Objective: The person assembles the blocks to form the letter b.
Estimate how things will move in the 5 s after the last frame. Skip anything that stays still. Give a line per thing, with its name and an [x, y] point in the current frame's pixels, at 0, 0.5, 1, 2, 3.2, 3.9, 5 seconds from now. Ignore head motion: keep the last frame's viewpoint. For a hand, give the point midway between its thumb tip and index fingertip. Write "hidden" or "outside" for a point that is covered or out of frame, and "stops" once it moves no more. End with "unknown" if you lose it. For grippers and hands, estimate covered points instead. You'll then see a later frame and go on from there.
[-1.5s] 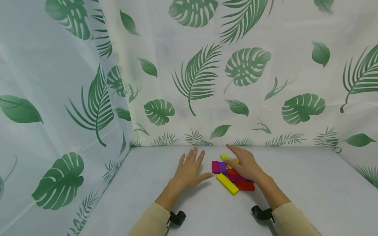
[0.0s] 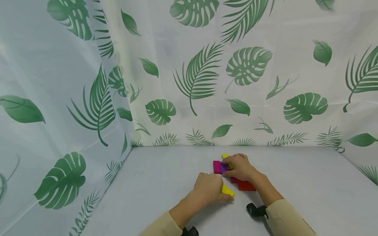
long yellow block: [226, 189] [223, 189] [216, 186] [201, 187] [202, 192] stops
purple block: [224, 168] [224, 167] [224, 167] [209, 161] [207, 173] [206, 173] [204, 175]
left hand: [231, 196] [228, 194] [225, 190] [208, 186] [209, 192] stops
right hand: [228, 169] [227, 168] [227, 168] [215, 161] [211, 173] [212, 174] [211, 177]

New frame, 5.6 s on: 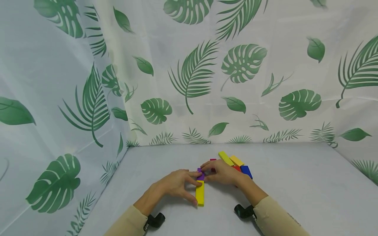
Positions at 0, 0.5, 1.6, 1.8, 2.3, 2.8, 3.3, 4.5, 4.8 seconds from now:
magenta block: [213, 165] [213, 165] [213, 165] [213, 165] [213, 165] [210, 165] [203, 162] [202, 165] [200, 165]
right hand: [208, 175] [213, 167] [219, 165] [219, 165] [218, 165] [216, 164] [209, 162] [208, 165] [206, 166]

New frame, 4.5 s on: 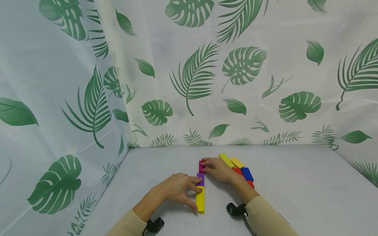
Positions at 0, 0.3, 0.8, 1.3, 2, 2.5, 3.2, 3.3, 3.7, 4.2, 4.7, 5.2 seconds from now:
right hand: [208, 167] [207, 168] [207, 168] [206, 168] [207, 165] [216, 157] [223, 154] [224, 154] [227, 156] [229, 160] [228, 161] [224, 161]

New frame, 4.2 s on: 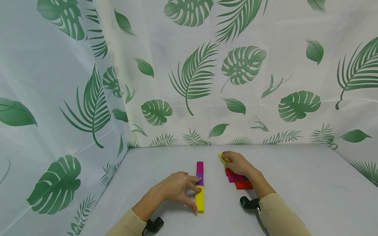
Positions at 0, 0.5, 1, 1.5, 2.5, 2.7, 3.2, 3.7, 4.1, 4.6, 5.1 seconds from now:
long yellow block: [224, 159] [222, 159] [220, 159] [216, 160] [213, 159] [211, 158] [208, 155] [206, 155] [205, 155] [203, 154] [201, 154]
right hand: [229, 160] [227, 161] [224, 161] [223, 163] [219, 161] [217, 160] [214, 158] [212, 157] [211, 156] [210, 156] [207, 156]

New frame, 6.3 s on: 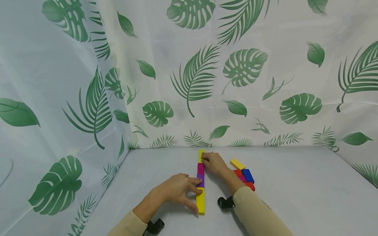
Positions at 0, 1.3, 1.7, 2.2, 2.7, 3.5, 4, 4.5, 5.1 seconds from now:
right hand: [207, 159] [206, 159] [207, 159] [207, 157] [208, 154] [220, 155] [227, 161] [231, 167] [234, 171]

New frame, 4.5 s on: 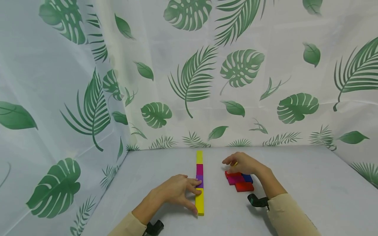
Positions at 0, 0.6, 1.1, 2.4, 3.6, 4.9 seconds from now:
red block: [233, 174] [231, 174] [229, 173] [221, 169] [212, 170] [209, 170]
right hand: [230, 168] [233, 172] [232, 172] [224, 168] [217, 169] [215, 170]

